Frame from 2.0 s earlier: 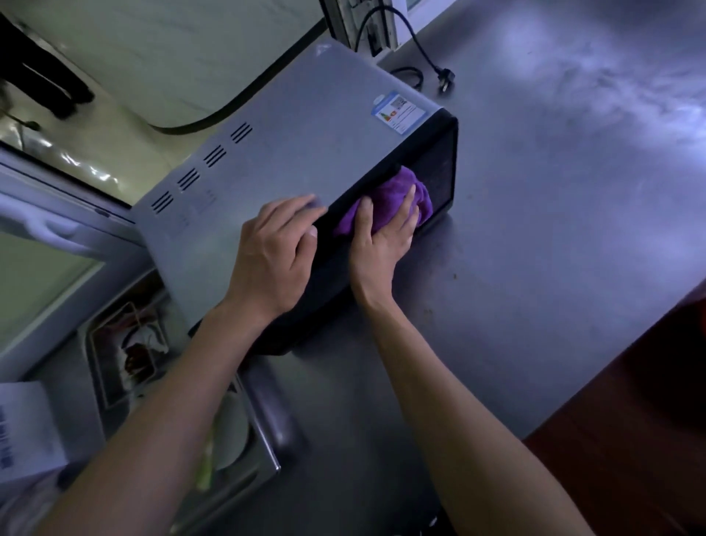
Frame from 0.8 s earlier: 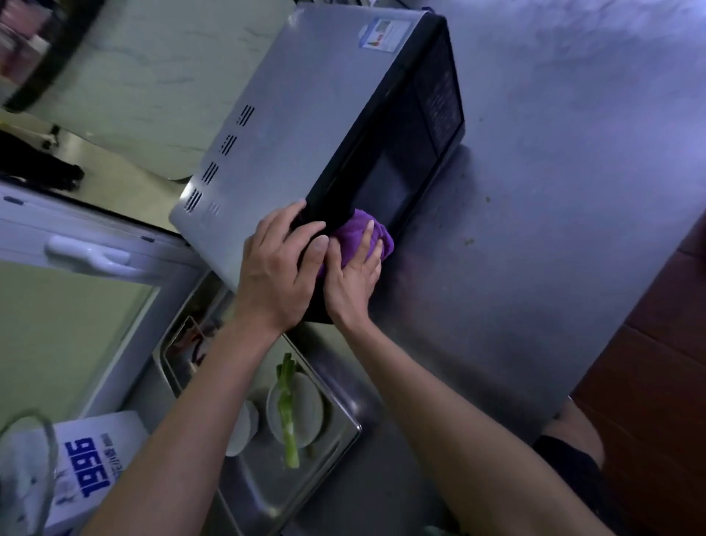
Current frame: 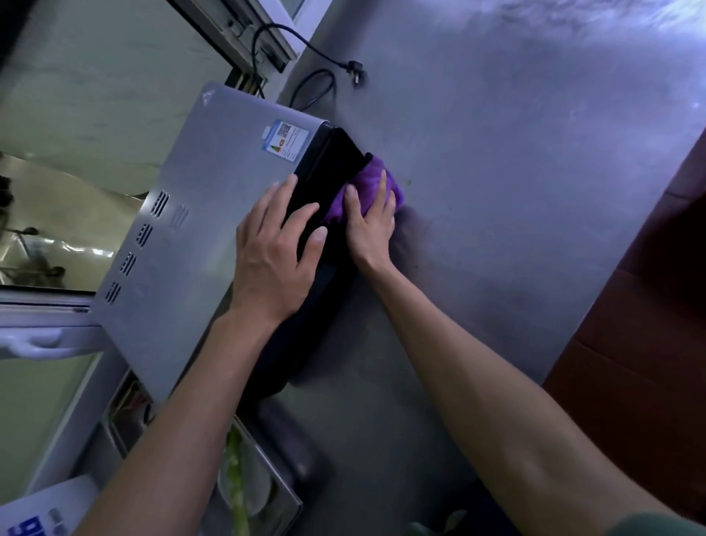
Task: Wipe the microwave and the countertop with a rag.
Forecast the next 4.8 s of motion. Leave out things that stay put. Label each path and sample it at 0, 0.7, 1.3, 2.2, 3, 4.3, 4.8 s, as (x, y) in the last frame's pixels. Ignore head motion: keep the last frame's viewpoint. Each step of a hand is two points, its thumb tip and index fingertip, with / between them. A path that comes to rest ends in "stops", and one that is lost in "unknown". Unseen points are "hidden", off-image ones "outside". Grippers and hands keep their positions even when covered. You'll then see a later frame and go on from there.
purple rag: (367, 190) (265, 372) (324, 418) (319, 383) (313, 371) (374, 264) (404, 200)
left hand: (316, 227)/(310, 203) (206, 425)/(201, 395) (270, 473)/(264, 447) (341, 419)/(318, 391) (327, 409)/(307, 382) (385, 299)/(367, 272) (424, 232)/(404, 206)
right hand: (349, 189)/(380, 176) (244, 388)/(271, 348) (318, 434)/(318, 395) (344, 391)/(324, 366) (330, 390)/(315, 364) (393, 267)/(371, 256) (433, 200)/(413, 189)

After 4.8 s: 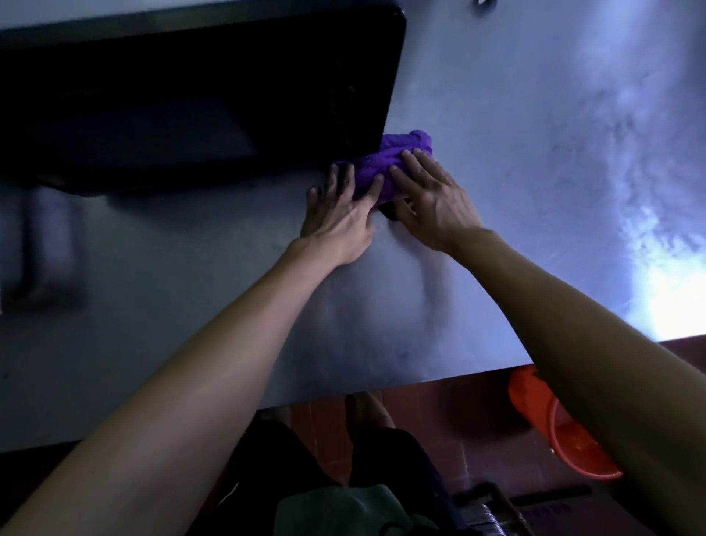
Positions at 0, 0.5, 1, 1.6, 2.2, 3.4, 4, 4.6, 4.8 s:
purple rag: (383, 168) (403, 180) (255, 242) (245, 349) (297, 236) (371, 369) (281, 383) (157, 356) (127, 354)
left hand: (365, 214)/(377, 172) (377, 226)/(391, 191) (238, 291)/(251, 255) (234, 404)/(242, 360) (284, 285)/(293, 244) (353, 421)/(364, 380) (261, 433)/(274, 396) (155, 415)/(152, 372) (130, 410)/(124, 367)
right hand: (401, 199)/(400, 168) (413, 214)/(411, 190) (262, 277)/(264, 244) (259, 399)/(261, 358) (306, 262)/(306, 236) (385, 400)/(384, 375) (292, 415)/(296, 388) (176, 381)/(172, 355) (145, 381)/(140, 353)

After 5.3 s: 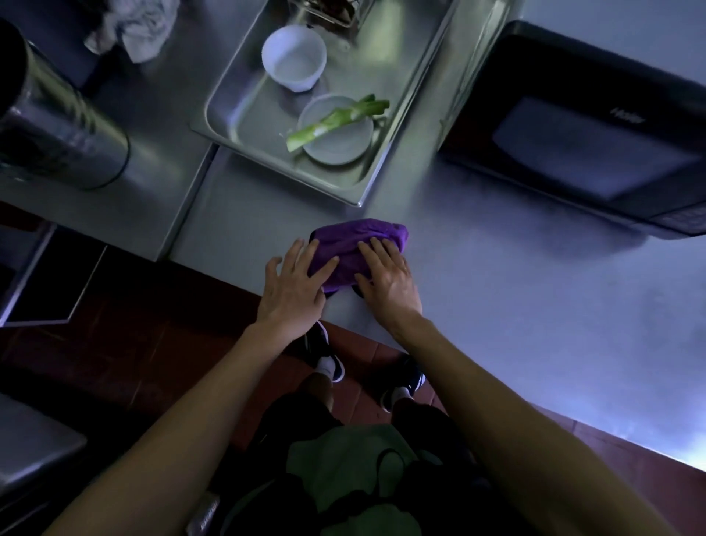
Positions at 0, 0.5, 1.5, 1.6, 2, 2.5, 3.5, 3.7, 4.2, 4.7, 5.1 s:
purple rag: (355, 252) (326, 242) (412, 194) (418, 178) (420, 158) (424, 161) (422, 152) (423, 148) (424, 144) (421, 151) (421, 142)
left hand: (320, 287)/(333, 253) (287, 273)/(298, 252) (396, 233)/(401, 223) (405, 220)/(408, 208) (417, 205)/(418, 174) (409, 201)/(427, 157) (417, 186)/(416, 146) (420, 179)/(419, 142) (414, 190)/(423, 144) (419, 211)/(423, 169) (418, 193)/(417, 148)
right hand: (361, 276)/(366, 243) (325, 266)/(329, 240) (425, 226)/(430, 196) (428, 212)/(434, 184) (430, 197)/(435, 172) (468, 214)/(467, 189) (434, 212)/(439, 193) (435, 217)/(437, 199) (440, 221)/(445, 200) (457, 218)/(455, 198) (464, 228)/(461, 205)

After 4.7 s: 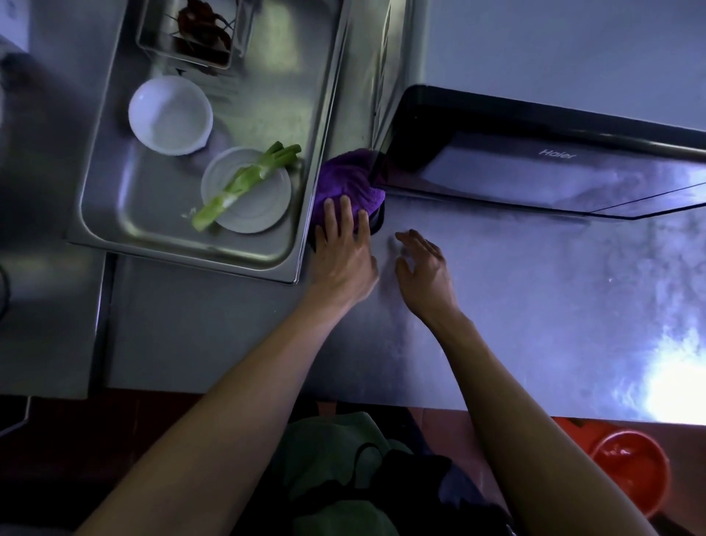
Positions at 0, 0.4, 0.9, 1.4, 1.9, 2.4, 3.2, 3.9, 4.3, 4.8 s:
purple rag: (350, 193) (348, 183) (345, 147) (343, 172) (343, 171) (344, 191) (346, 307) (434, 338) (549, 386) (696, 426)
left hand: (365, 258)/(358, 212) (359, 238)/(346, 189) (359, 203)/(346, 150) (367, 249)/(353, 198) (355, 237)/(350, 187) (370, 263)/(359, 218) (335, 375)/(341, 342) (425, 397)/(434, 358) (557, 437)/(573, 411) outside
right hand: (406, 261)/(399, 237) (415, 269)/(407, 244) (416, 277)/(410, 251) (415, 264)/(409, 236) (396, 242)/(385, 213) (411, 253)/(400, 227) (364, 357)/(367, 330) (445, 402)/(459, 363) (577, 443)/(587, 408) outside

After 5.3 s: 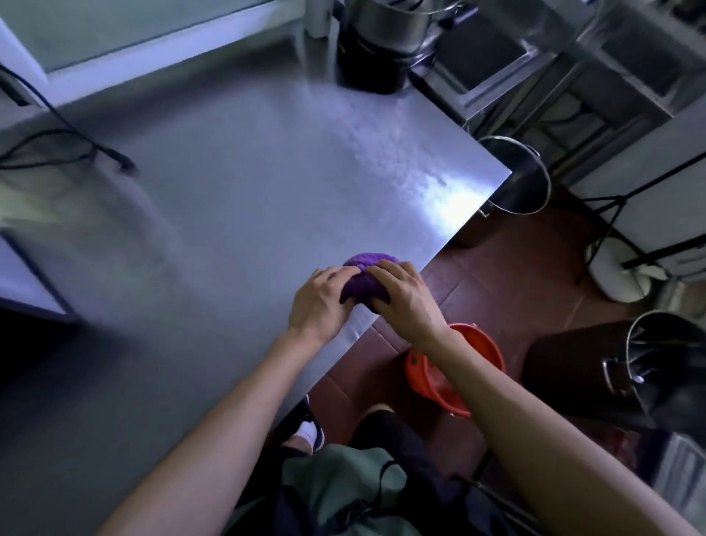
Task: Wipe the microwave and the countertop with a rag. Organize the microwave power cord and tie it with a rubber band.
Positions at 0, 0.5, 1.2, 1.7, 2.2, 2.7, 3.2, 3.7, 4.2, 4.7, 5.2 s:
purple rag: (367, 277) (411, 224) (460, 178) (458, 188) stops
black microwave power cord: (57, 141) (57, 141) (57, 141) (57, 141) (57, 141) (57, 141) (57, 141) (57, 141) (57, 141) (19, 156) (36, 173)
left hand: (350, 298)/(357, 269) (411, 225)/(414, 203) (470, 173)/(470, 156) (438, 174)/(432, 164) (338, 220)/(325, 204) (188, 339)/(171, 319) (117, 293)/(102, 270) (62, 186)/(50, 172) (33, 155)/(22, 146) (22, 167)/(23, 158) outside
right hand: (368, 295)/(368, 270) (423, 226)/(425, 201) (491, 174)/(482, 155) (460, 166)/(453, 153) (374, 195)/(359, 176) (254, 280)/(230, 259) (189, 235)/(169, 215) (142, 151)/(130, 133) (58, 115)/(57, 97) (51, 130)/(35, 126) (73, 192)/(56, 187)

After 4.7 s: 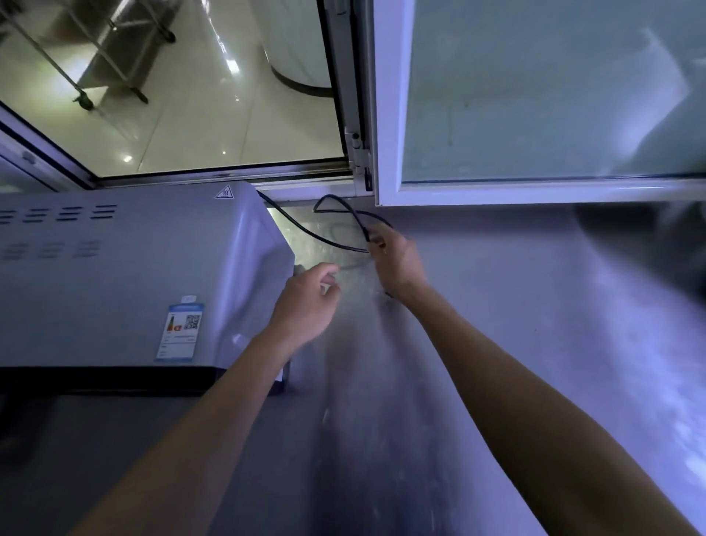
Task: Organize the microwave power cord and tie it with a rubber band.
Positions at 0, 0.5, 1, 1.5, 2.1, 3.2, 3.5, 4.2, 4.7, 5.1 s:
black microwave power cord: (340, 225) (340, 262) (346, 275) (354, 273) (382, 273) (449, 250) (373, 249) (352, 270) (363, 246) (354, 220)
left hand: (335, 282)/(341, 269) (309, 258)/(330, 273) (308, 313)/(320, 305) (290, 332)/(306, 318) (322, 323)/(335, 329) (353, 301)/(355, 313) (320, 297)/(327, 305) (312, 299)/(321, 281) (324, 273)/(334, 255) (330, 270)/(333, 252)
right hand: (373, 246)/(365, 236) (353, 335)/(344, 322) (378, 344)/(371, 323) (388, 273)/(397, 257) (438, 298)/(439, 277) (577, 289)/(575, 277) (468, 310)/(488, 252) (368, 292)/(371, 292) (384, 240)/(377, 247) (365, 210)/(355, 227)

